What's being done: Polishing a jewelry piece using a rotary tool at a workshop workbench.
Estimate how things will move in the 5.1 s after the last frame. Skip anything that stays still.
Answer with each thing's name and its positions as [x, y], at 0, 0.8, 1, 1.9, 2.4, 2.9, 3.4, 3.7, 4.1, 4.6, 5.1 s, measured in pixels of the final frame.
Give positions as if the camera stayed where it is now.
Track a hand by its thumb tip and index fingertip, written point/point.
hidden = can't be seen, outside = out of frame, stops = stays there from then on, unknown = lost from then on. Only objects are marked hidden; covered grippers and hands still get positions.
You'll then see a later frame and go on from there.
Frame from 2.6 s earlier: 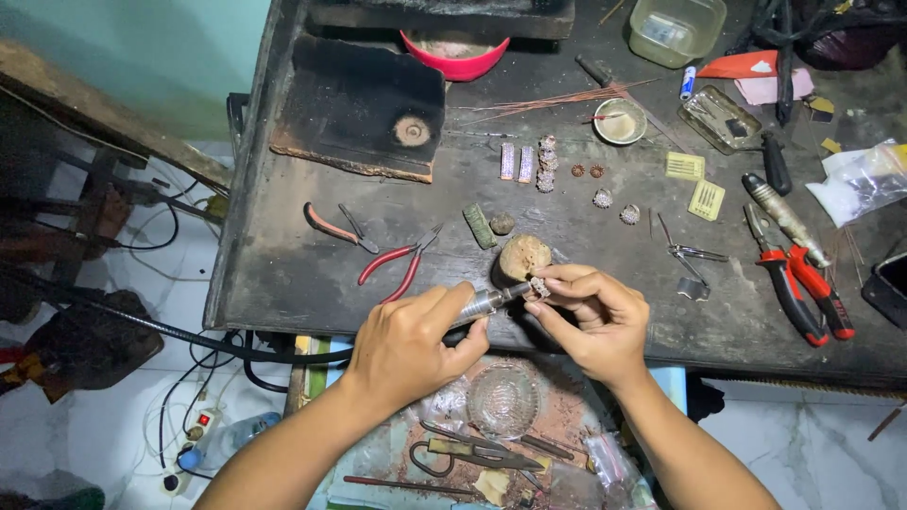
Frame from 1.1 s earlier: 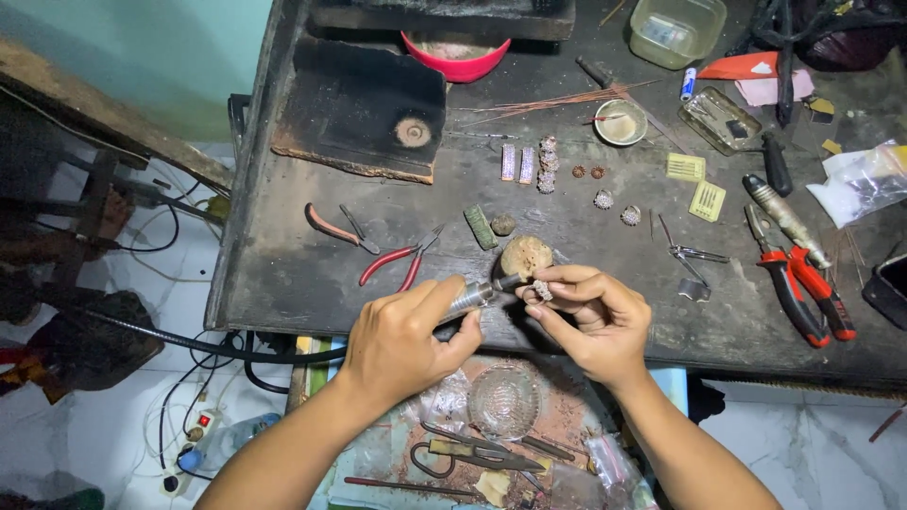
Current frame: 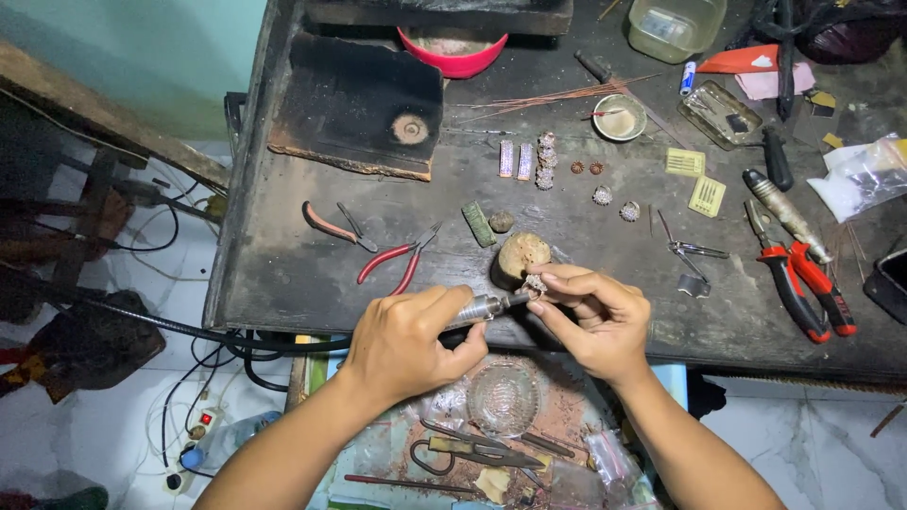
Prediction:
silver rotary tool handpiece: [479, 309] [474, 302] [478, 306] [475, 303] [474, 301] [471, 287] [472, 304] [474, 306] [472, 299] stops
left hand: [476, 323]/[469, 302] [474, 321]/[466, 301] [474, 323]/[465, 305] [473, 319]/[463, 303] [473, 317]/[462, 303] [472, 305]/[467, 286] [476, 322]/[461, 307] stops

